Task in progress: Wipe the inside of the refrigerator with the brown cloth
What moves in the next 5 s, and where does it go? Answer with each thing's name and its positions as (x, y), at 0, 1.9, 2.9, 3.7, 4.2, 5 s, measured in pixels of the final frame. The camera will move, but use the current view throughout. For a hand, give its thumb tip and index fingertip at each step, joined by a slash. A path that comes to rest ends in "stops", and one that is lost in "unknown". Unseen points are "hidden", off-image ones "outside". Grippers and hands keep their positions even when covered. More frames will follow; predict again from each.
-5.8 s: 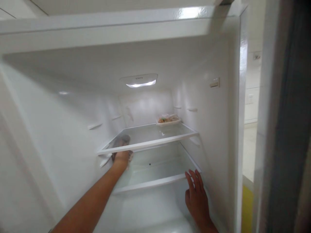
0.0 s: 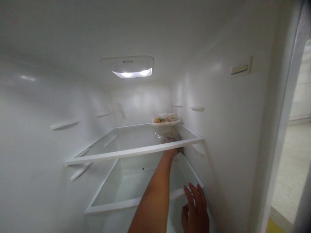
brown patterned cloth: hidden (165, 157) (154, 190) (161, 173) (208, 168) hidden
right hand: (190, 205)/(184, 190) (191, 207)/(185, 189) (158, 178)/(159, 163) (181, 191)/(171, 181) (188, 200)/(178, 179) unknown

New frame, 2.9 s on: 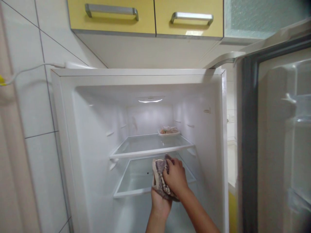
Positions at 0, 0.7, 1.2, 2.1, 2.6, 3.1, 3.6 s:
brown patterned cloth: (164, 177) (169, 165) (198, 163) hidden hidden (184, 152) (199, 165)
left hand: (159, 174)/(162, 165) (165, 161)/(175, 160) (200, 158)/(193, 150) (138, 194)/(136, 184) stops
right hand: (166, 170)/(166, 161) (181, 172)/(175, 168) (186, 184)/(179, 172) unknown

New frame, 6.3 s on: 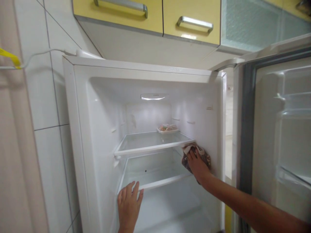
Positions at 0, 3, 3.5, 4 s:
brown patterned cloth: (196, 159) (182, 146) (178, 158) (185, 155)
right hand: (191, 162)/(184, 156) (176, 148)/(171, 147) (172, 153)/(173, 154) (185, 153)/(177, 145)

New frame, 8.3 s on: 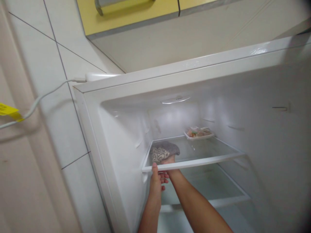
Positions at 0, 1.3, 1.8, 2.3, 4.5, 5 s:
brown patterned cloth: hidden hidden hidden (166, 164) hidden (269, 141)
left hand: (152, 163)/(165, 173) (153, 161)/(165, 170) (153, 164)/(158, 164) (154, 163)/(155, 165) (155, 163)/(158, 167) (156, 163)/(158, 165)

